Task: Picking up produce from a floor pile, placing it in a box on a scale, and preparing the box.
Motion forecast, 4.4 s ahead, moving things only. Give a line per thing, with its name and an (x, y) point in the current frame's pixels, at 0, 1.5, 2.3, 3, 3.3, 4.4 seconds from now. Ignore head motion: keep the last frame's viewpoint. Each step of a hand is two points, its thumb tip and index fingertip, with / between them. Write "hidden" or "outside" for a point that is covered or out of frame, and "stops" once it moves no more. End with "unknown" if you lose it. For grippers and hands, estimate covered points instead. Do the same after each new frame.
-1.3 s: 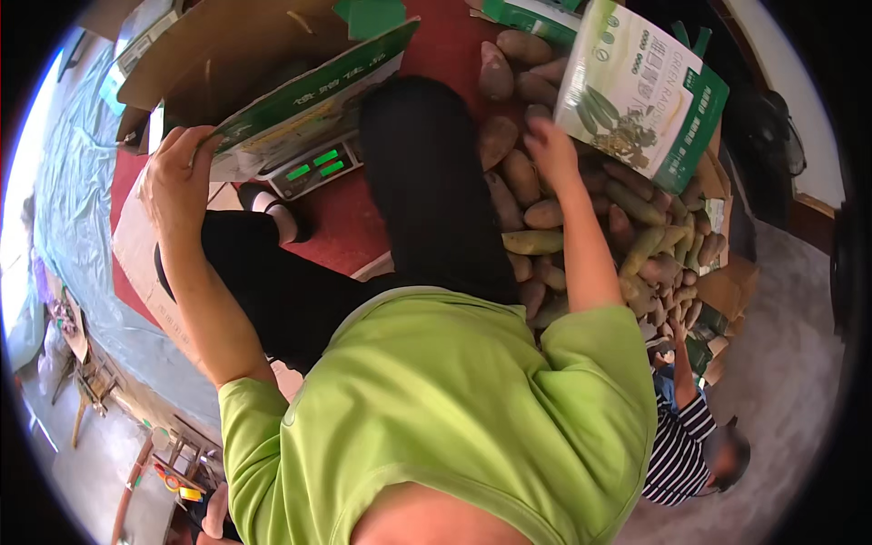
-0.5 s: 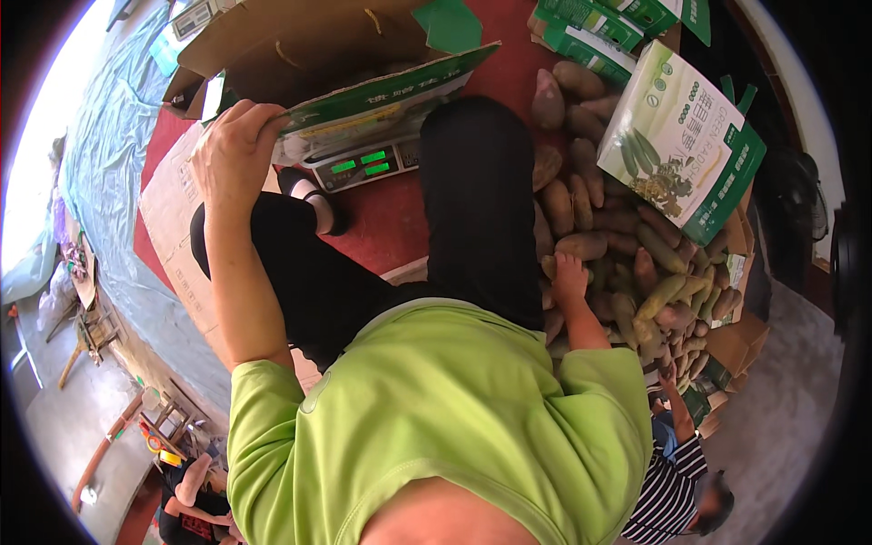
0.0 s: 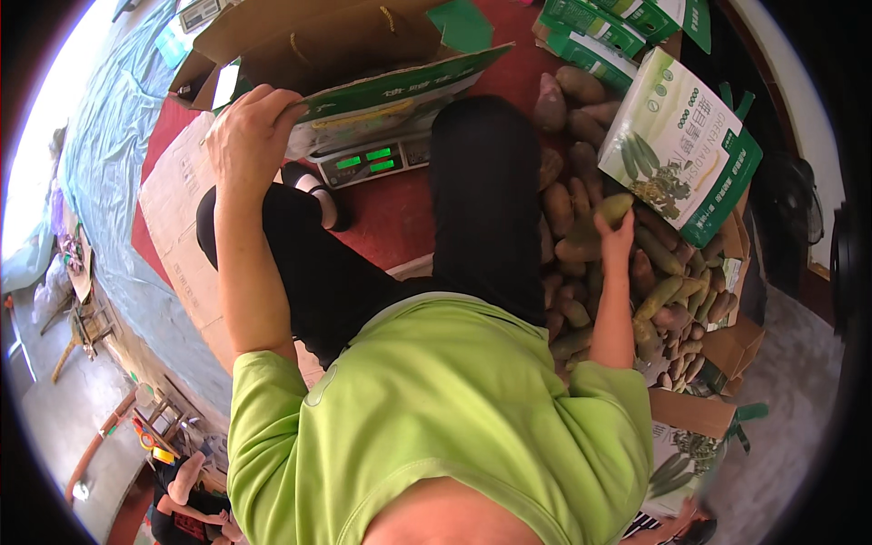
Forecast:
long green radish: hidden hidden (649, 280) (544, 50) (383, 32) (393, 63)
right hand: (598, 216)/(621, 200) (636, 291)/(649, 290) (646, 286)/(651, 280) (595, 102)/(579, 80) (493, 39)/outside (523, 255)/(521, 254)

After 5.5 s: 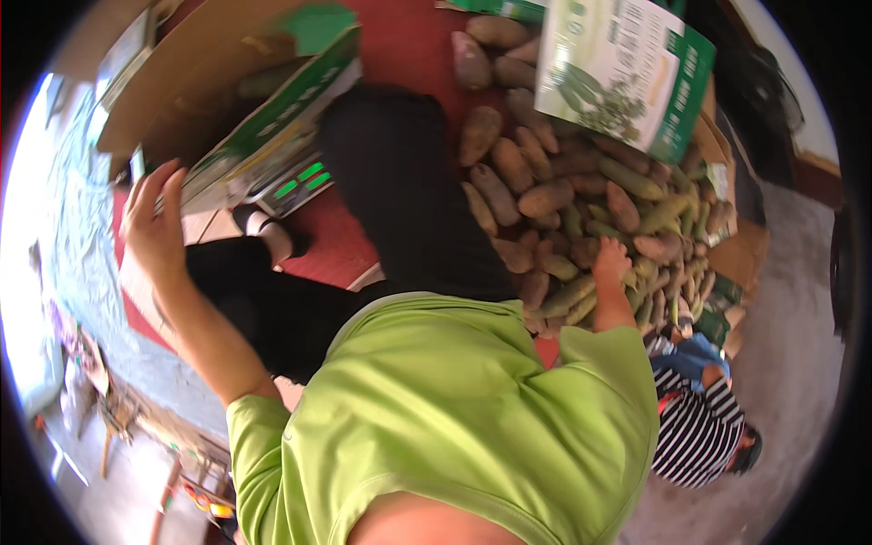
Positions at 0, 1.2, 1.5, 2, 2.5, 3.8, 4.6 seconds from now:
green and white cardboard produce box: (238, 109) (243, 113) (252, 113) (252, 113) (252, 113) (205, 114) (201, 363)
long green radish: (613, 259) (274, 75) (271, 95) stops
left hand: (177, 171)/(172, 163) (182, 168)/(176, 168) (121, 189)/(127, 182) (118, 182)/(139, 183) (128, 175)/(157, 178) (110, 216)/(140, 198) (201, 437)/(209, 415)
right hand: (603, 262)/(607, 239) outside (477, 95)/(479, 84) (503, 127)/(501, 121) (364, 1)/outside outside (187, 288)/(192, 282)

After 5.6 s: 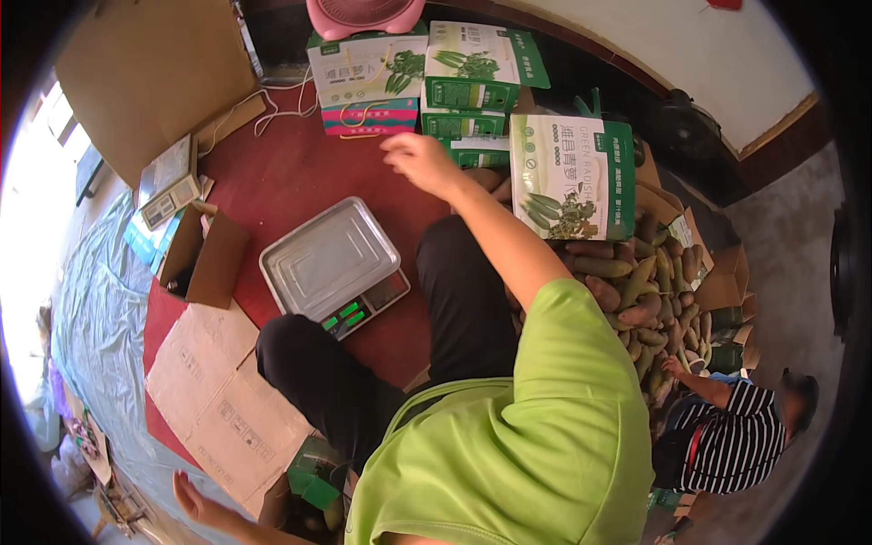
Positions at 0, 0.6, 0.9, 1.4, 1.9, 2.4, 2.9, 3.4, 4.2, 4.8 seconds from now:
green and white cardboard produce box: (572, 177) (574, 174) (573, 177) (566, 175) (556, 165) (377, 134) (291, 232) (306, 222) (328, 232) (330, 234)
left hand: (180, 484)/(175, 475) (300, 301)/(298, 286) (300, 313)/(296, 302) (302, 312)/(300, 302) (313, 306)/(307, 294) (308, 297)/(303, 278) (313, 317)/(301, 285) (311, 295)/(304, 271) (254, 280)/(244, 256) (270, 289)/(274, 273)
right hand: (391, 158)/(385, 149) (610, 209)/(616, 200) (623, 214)/(643, 205) (614, 209)/(614, 209) (595, 184)/(607, 187) (439, 140)/(453, 137) (348, 218)/(349, 216) (366, 211)/(361, 205) (556, 338)/(553, 326) (564, 369)/(555, 351)

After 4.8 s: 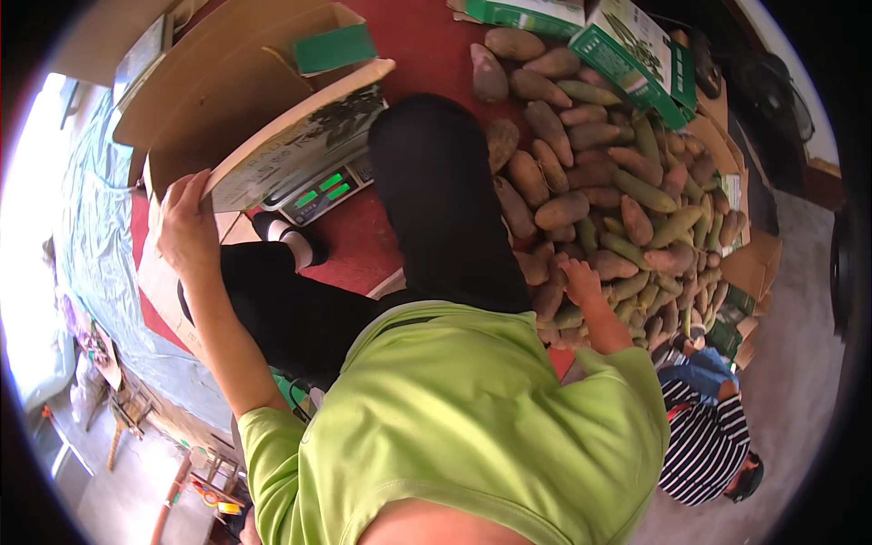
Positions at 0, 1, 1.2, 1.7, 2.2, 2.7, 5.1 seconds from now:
long green radish: (572, 262) (236, 91) (286, 110) hidden hidden hidden hidden
long green radish: hidden hidden hidden (574, 294) (583, 289) (560, 251) hidden
right hand: (567, 289)/(563, 265) (259, 56)/(263, 17) (280, 79)/(281, 64) (593, 195)/(597, 188) (571, 284)/(578, 297) (565, 247)/(562, 247) (619, 184)/(618, 173)

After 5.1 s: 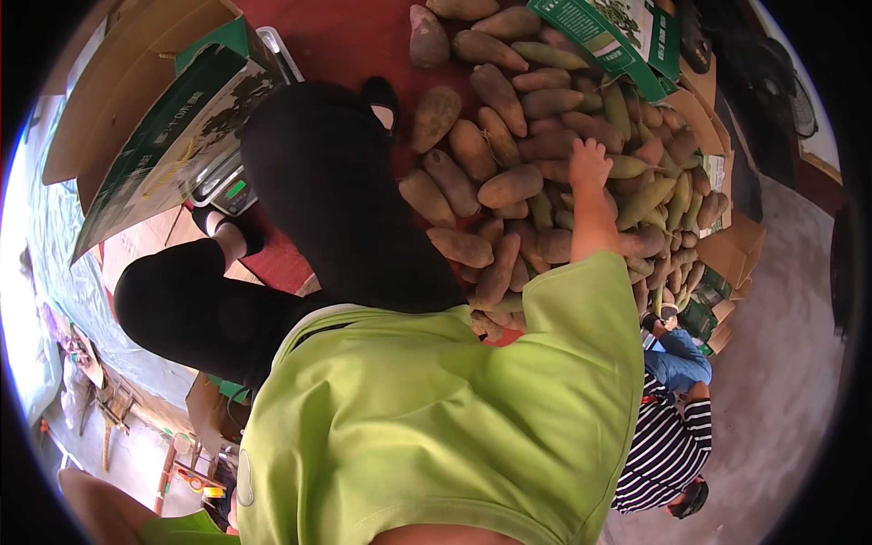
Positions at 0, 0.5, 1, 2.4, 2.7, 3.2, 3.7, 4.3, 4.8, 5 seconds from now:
green and white cardboard produce box: (157, 129) (157, 129) (157, 129) (165, 115) (163, 106) (160, 106) (161, 107) (160, 113) (167, 126) (165, 129)
long green radish: (620, 166) (584, 126) (565, 80) hidden hidden hidden hidden hidden hidden hidden
reddish brown sweet potato: (556, 245) (556, 245) (556, 245) (556, 245) (556, 245) (556, 245) (556, 245) (569, 249) (520, 213) (511, 194)
right hand: (580, 158)/(579, 145) (587, 135)/(607, 123) (606, 65)/(622, 54) (348, 47)/(349, 33) (466, 196)/(467, 191) (506, 230)/(508, 224) (538, 247)/(544, 225) (544, 247)/(542, 231) (527, 217)/(541, 183) (527, 183)/(548, 155)

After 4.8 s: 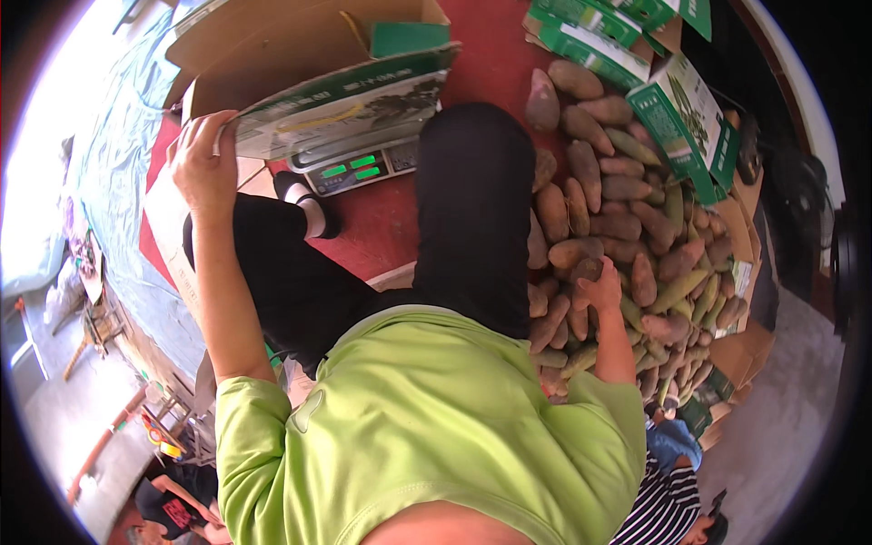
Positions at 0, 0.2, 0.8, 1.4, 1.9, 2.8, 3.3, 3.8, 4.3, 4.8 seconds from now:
green and white cardboard produce box: (316, 79) (301, 81) (286, 91) (294, 80) (333, 56) (324, 91) (314, 85) (298, 83) (303, 86) (324, 75)
reddish brown sweet potato: (586, 275) (589, 256) outside hidden hidden hidden hidden hidden hidden hidden
long green radish: (631, 312) (631, 312) (631, 312) (631, 312) (631, 312) (631, 312) (611, 269) (612, 152) (305, 7) hidden
right hand: (584, 283)/(602, 256) (596, 253)/(616, 233) outside (316, 44)/(318, 15) (589, 261)/(595, 249) (607, 301)/(610, 291) (607, 276)/(618, 258) (652, 161)/(669, 145) outside (630, 198)/(631, 188)

